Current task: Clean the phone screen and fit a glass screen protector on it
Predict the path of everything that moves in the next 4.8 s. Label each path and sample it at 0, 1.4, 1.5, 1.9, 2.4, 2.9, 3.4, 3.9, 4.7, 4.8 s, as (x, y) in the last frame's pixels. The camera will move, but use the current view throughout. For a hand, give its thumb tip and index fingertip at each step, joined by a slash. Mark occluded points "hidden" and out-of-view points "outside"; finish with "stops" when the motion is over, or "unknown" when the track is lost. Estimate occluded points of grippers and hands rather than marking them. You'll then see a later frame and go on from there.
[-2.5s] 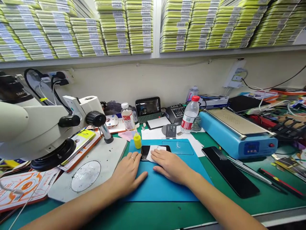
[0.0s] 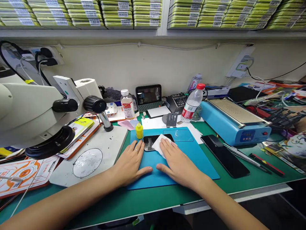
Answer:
white cleaning wipe: (161, 144) (157, 142) (151, 144) (155, 143) (150, 147) (159, 141) (149, 141) (152, 145) (164, 141) (162, 139)
left hand: (154, 168)/(146, 144) (151, 172)/(145, 146) (150, 171)/(144, 149) (149, 173)/(145, 149) (151, 172)/(145, 146) (153, 173)/(145, 145) (153, 171)/(146, 147) (152, 173)/(145, 147) (154, 174)/(145, 146) (155, 174)/(145, 145)
right hand: (157, 164)/(160, 142) (151, 161)/(155, 140) (146, 164)/(150, 142) (148, 163)/(152, 141) (151, 164)/(150, 144) (153, 156)/(153, 139) (147, 163)/(149, 140) (149, 166)/(149, 144) (157, 160)/(162, 140) (154, 154)/(163, 136)

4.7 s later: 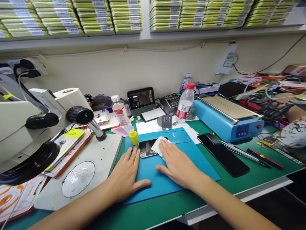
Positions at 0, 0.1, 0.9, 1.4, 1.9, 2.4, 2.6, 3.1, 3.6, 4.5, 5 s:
white cleaning wipe: (159, 146) (157, 143) (165, 148) (153, 157) (165, 147) (159, 144) (150, 145) (156, 146) (149, 148) (150, 147) (140, 155)
right hand: (153, 167)/(157, 144) (149, 161)/(157, 140) (162, 165)/(164, 144) (155, 171)/(150, 158) (164, 136)/(162, 139) (163, 157)/(158, 145) (149, 166)/(146, 146) (155, 156)/(152, 146) (144, 163)/(145, 148) (146, 160)/(147, 147) (139, 177)/(139, 155)

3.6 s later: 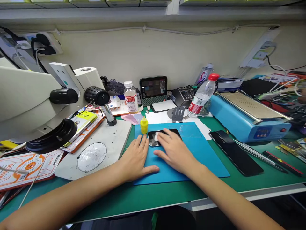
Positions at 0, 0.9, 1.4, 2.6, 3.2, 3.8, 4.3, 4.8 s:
white cleaning wipe: (160, 138) (161, 138) (151, 143) (169, 133) (171, 142) (170, 140) (178, 146) (167, 152)
black smartphone: (163, 137) (163, 137) (163, 137) (163, 137) (166, 147) stops
left hand: (161, 169)/(150, 140) (160, 169)/(149, 140) (160, 170)/(150, 140) (159, 160)/(149, 138) (155, 158)/(153, 137) (153, 156)/(154, 140) (154, 157)/(154, 138) (153, 156)/(157, 143)
right hand: (154, 152)/(155, 137) (156, 149)/(158, 137) (149, 164)/(150, 144) (169, 146)/(164, 132) (173, 160)/(166, 143) (157, 162)/(165, 140) (170, 173)/(172, 147) (166, 173)/(163, 152)

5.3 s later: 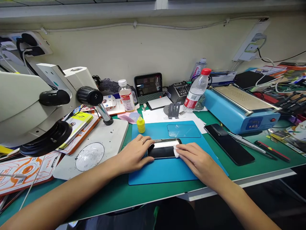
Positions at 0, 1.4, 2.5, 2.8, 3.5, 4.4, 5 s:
white cleaning wipe: (176, 151) (163, 126) stops
clear glass screen protector: (184, 131) (181, 130) (143, 141) (131, 137) (158, 145) (166, 146) (165, 145)
left hand: (154, 158)/(156, 144) (154, 159)/(155, 143) (153, 160)/(152, 127) (143, 150)/(143, 120) (159, 162)/(155, 136) (153, 160)/(151, 136) (152, 158)/(152, 135)
right hand: (182, 155)/(174, 151) (185, 136)/(181, 122) (153, 156)/(151, 133) (162, 150)/(160, 130) (167, 157)/(165, 128) (184, 153)/(180, 131) (181, 153)/(175, 134)

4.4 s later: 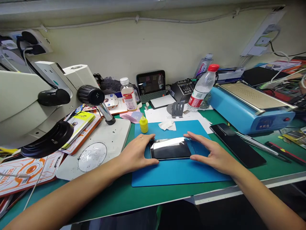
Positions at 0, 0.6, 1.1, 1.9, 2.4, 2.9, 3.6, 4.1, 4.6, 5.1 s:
left hand: (157, 161)/(155, 136) (155, 159)/(155, 135) (155, 160)/(155, 136) (156, 160)/(154, 145) (157, 159)/(155, 144) (156, 160)/(154, 142) stops
right hand: (190, 155)/(185, 131) (187, 155)/(180, 134) (186, 156)/(179, 135) (185, 156)/(178, 136) (184, 156)/(178, 135) (184, 156)/(179, 134) (185, 156)/(179, 135) (185, 158)/(180, 134) (184, 159)/(179, 134) (183, 159)/(179, 137)

